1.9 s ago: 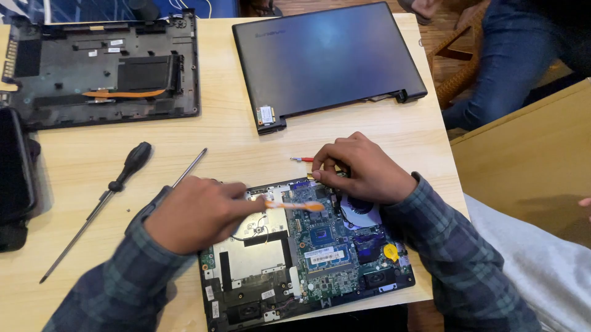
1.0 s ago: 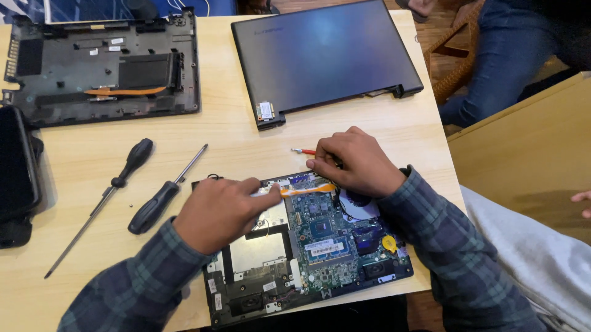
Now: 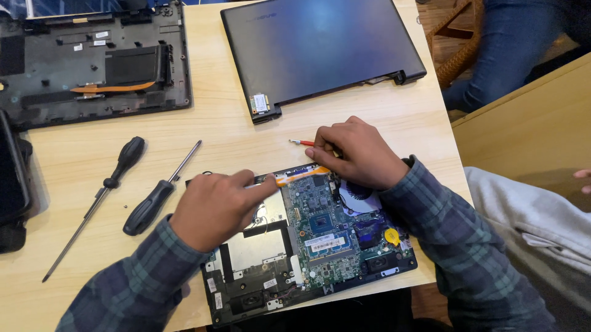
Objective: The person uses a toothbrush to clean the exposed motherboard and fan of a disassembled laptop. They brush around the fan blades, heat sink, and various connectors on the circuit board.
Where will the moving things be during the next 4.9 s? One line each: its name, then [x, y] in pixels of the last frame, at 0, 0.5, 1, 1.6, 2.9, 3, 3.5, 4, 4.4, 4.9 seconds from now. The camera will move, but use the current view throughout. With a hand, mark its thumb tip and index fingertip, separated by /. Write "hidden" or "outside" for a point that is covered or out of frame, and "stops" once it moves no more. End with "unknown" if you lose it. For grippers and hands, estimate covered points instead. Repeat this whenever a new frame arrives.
orange and white toothbrush: [281, 182] [286, 193] [279, 207] [331, 205] [259, 190] [237, 168] [233, 160] [247, 164] [265, 172] [271, 181]
left hand: [256, 194]/[271, 186] [259, 205]/[277, 198] [270, 213]/[271, 203] [313, 210]/[333, 188] [240, 184]/[243, 186] [221, 168]/[227, 163] [218, 157]/[215, 160] [241, 164]/[234, 164] [254, 168]/[249, 170] [259, 182]/[267, 177]
right hand: [310, 152]/[323, 157] [310, 155]/[325, 158] [312, 156]/[321, 157] [343, 185]/[336, 162] [329, 187]/[314, 172] [328, 187]/[312, 171] [328, 189]/[312, 172] [335, 190]/[321, 168] stops

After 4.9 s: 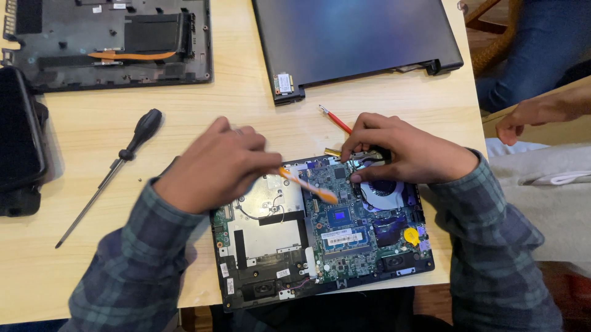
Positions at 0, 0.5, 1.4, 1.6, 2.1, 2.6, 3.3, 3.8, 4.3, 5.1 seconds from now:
orange and white toothbrush: [285, 173] [268, 166] [283, 195] [275, 191] [270, 180] [286, 200] [282, 202] [298, 213] [323, 244] [289, 221]
left hand: [273, 174]/[281, 169] [254, 167]/[258, 166] [277, 191]/[274, 189] [267, 188]/[263, 193] [256, 177]/[257, 174] [269, 191]/[270, 198] [266, 195]/[269, 199] [288, 212]/[287, 209] [299, 228]/[308, 234] [273, 217]/[281, 218]

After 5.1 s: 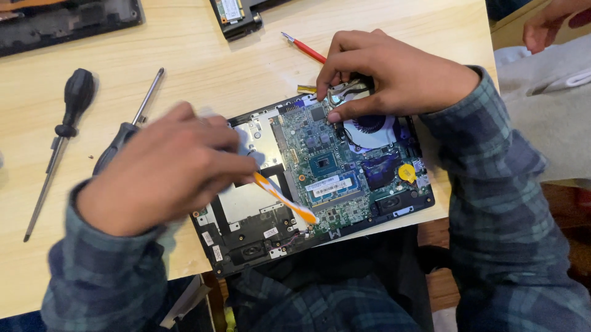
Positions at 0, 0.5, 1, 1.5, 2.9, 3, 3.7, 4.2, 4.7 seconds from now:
orange and white toothbrush: [260, 180] [289, 248] [292, 263] [296, 250] [290, 246] [290, 247] [293, 248] [300, 245] [303, 219]
left hand: [240, 178]/[250, 178] [293, 237]/[295, 227] [293, 239]/[291, 226] [293, 219]/[280, 219] [286, 219]/[277, 224] [286, 220]/[277, 226] [292, 220]/[284, 219] [294, 229]/[288, 223] [263, 218]/[289, 213]
right hand: [335, 124]/[318, 96] [334, 122]/[317, 94] [330, 118]/[315, 90] [326, 117]/[311, 89] [323, 119]/[308, 91] [322, 119]/[307, 92] [322, 118]/[309, 91] [323, 119]/[310, 92] [327, 126]/[316, 102]

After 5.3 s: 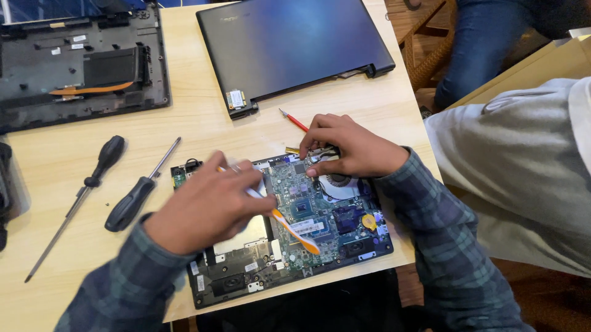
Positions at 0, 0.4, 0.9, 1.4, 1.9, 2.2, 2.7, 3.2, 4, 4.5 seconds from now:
orange and white toothbrush: [274, 212] [284, 221] [281, 204] [274, 192] [296, 220] [295, 215] [275, 191] [285, 209] [267, 182] [282, 202]
left hand: [254, 207]/[268, 208] [261, 211]/[277, 215] [264, 195]/[274, 196] [251, 184]/[265, 181] [274, 205]/[286, 211] [273, 200]/[287, 206] [256, 185]/[264, 180] [265, 195]/[275, 200] [244, 180]/[253, 175] [267, 197]/[269, 199]

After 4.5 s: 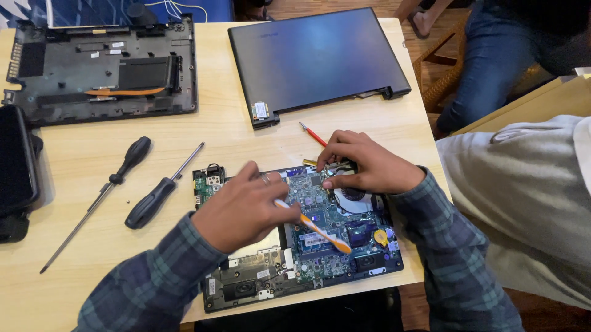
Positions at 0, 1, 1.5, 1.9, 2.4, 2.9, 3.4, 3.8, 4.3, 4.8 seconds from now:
orange and white toothbrush: [304, 219] [297, 199] [319, 230] [302, 202] [305, 212] [353, 272] [384, 275] [386, 274] [369, 241] [348, 231]
left hand: [289, 212]/[291, 214] [281, 198]/[283, 195] [290, 224]/[313, 220] [285, 196]/[300, 195] [282, 217]/[301, 206] [351, 300]/[354, 258] [384, 283]/[387, 250] [383, 280]/[387, 253] [345, 246]/[363, 232] [321, 241]/[344, 230]

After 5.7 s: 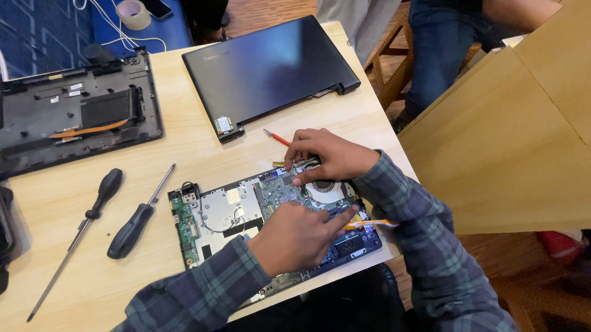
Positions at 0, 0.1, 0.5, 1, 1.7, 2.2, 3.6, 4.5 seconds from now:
orange and white toothbrush: [349, 226] [351, 226] [332, 221] [329, 218] [327, 235] [317, 228] [284, 194] [289, 200]
left hand: [340, 236]/[357, 205] [343, 235]/[358, 209] [311, 237]/[341, 220] [308, 238]/[342, 214] [307, 233]/[333, 236] [306, 227]/[326, 231] [273, 195]/[291, 197] [276, 202]/[295, 201]

